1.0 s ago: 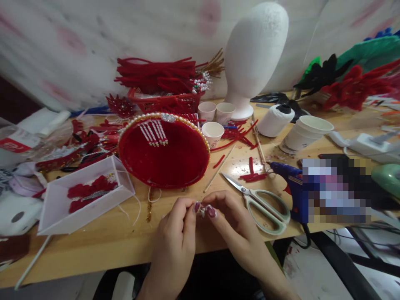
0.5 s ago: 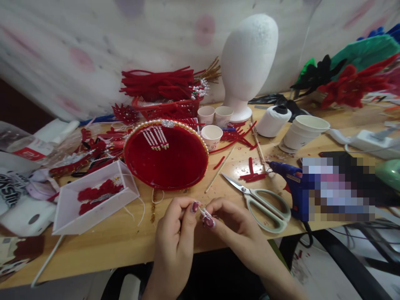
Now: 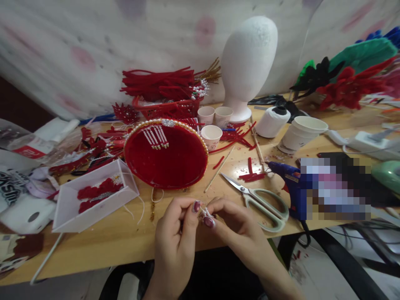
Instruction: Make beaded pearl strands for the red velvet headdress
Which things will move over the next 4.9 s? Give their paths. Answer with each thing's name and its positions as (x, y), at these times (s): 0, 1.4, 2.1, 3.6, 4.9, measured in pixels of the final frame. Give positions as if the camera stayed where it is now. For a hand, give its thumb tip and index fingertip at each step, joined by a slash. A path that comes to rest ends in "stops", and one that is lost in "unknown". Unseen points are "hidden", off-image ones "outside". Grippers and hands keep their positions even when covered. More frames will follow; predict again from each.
scissors with pale green handles: (253, 199) (253, 199) (253, 199) hidden (212, 255)
short pearl bead strand: (204, 212) (199, 212) (185, 206) stops
left hand: (194, 204)/(202, 211) (191, 200)/(196, 213) (178, 195)/(182, 208) (177, 199)/(183, 203) (177, 203)/(180, 204)
right hand: (203, 218)/(202, 218) (201, 217)/(200, 217) (230, 212)/(223, 209) unknown

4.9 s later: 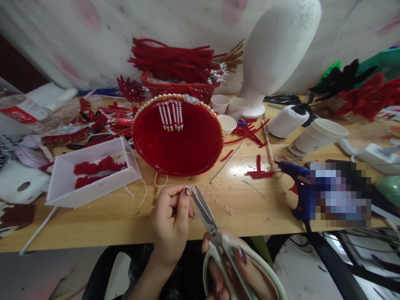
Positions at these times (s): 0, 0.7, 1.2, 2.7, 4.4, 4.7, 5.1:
scissors with pale green handles: (221, 246) (256, 224) (265, 220) (243, 197) (250, 193) (247, 193) (244, 200)
short pearl bead strand: (192, 193) (191, 192) (207, 205) (218, 203) (223, 197) (215, 198) (211, 199)
left hand: (185, 190)/(188, 192) (182, 188)/(185, 193) (197, 196)/(200, 199) (208, 197)/(213, 200) unknown
right hand: (232, 248)/(202, 255) (242, 226)/(237, 211) (245, 221)/(250, 202) (216, 209)/(231, 186) (224, 192)/(238, 182) (218, 195)/(235, 185) (216, 197)/(230, 190)

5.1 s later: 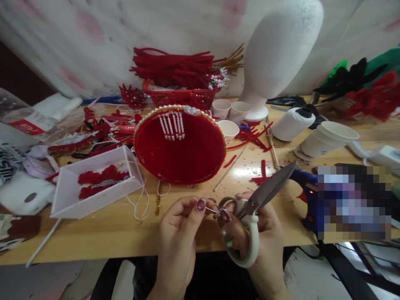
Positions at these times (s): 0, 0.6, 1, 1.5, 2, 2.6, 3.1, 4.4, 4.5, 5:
scissors with pale green handles: (249, 215) (232, 235) (228, 235) (228, 235) (243, 213) (256, 195) (260, 200) stops
short pearl bead strand: (214, 212) (186, 193) (186, 197) (185, 199) (181, 195) (179, 195) (196, 203) (211, 210) (211, 210) (205, 207)
left hand: (205, 199)/(203, 203) (170, 194)/(173, 201) (174, 198)/(177, 201) (176, 202)/(179, 203) (165, 186)/(165, 192) (164, 186)/(168, 188) (192, 195)/(191, 200) (200, 201)/(201, 213) (199, 199)/(201, 214) (192, 196)/(193, 204)
right hand: (220, 209)/(234, 202) (223, 237)/(215, 211) (225, 235)/(215, 213) (227, 231)/(216, 215) unknown

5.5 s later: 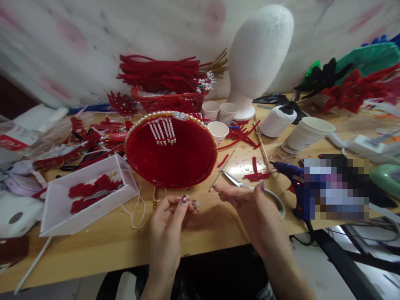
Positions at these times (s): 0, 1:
short pearl bead strand: (194, 204) (205, 207)
left hand: (187, 196)/(185, 204) (194, 204)/(190, 205)
right hand: (256, 182)/(229, 194) (212, 208)/(205, 202)

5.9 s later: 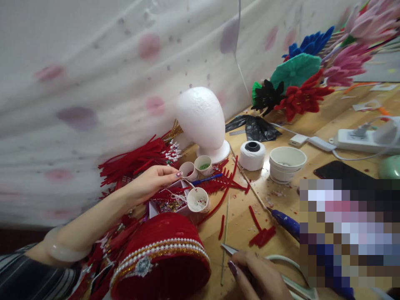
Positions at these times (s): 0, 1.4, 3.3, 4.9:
long white thread: (186, 183) (165, 182) (104, 214) hidden
left hand: (186, 178)/(182, 181) (165, 142)/(153, 153) unknown
right hand: (232, 265)/(229, 275) (177, 198)/(176, 205) (213, 190)/(213, 194) unknown

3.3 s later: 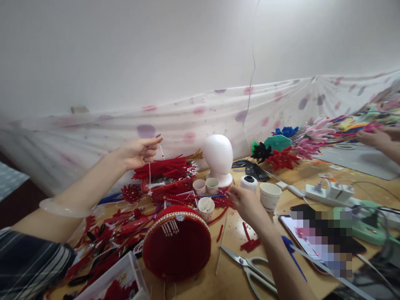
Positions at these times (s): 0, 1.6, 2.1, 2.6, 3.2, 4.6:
long white thread: (151, 188) (188, 270) outside outside outside outside
right hand: (223, 192)/(222, 197) (237, 285)/(235, 292) (229, 281)/(229, 279) outside outside (237, 266)/(238, 269)

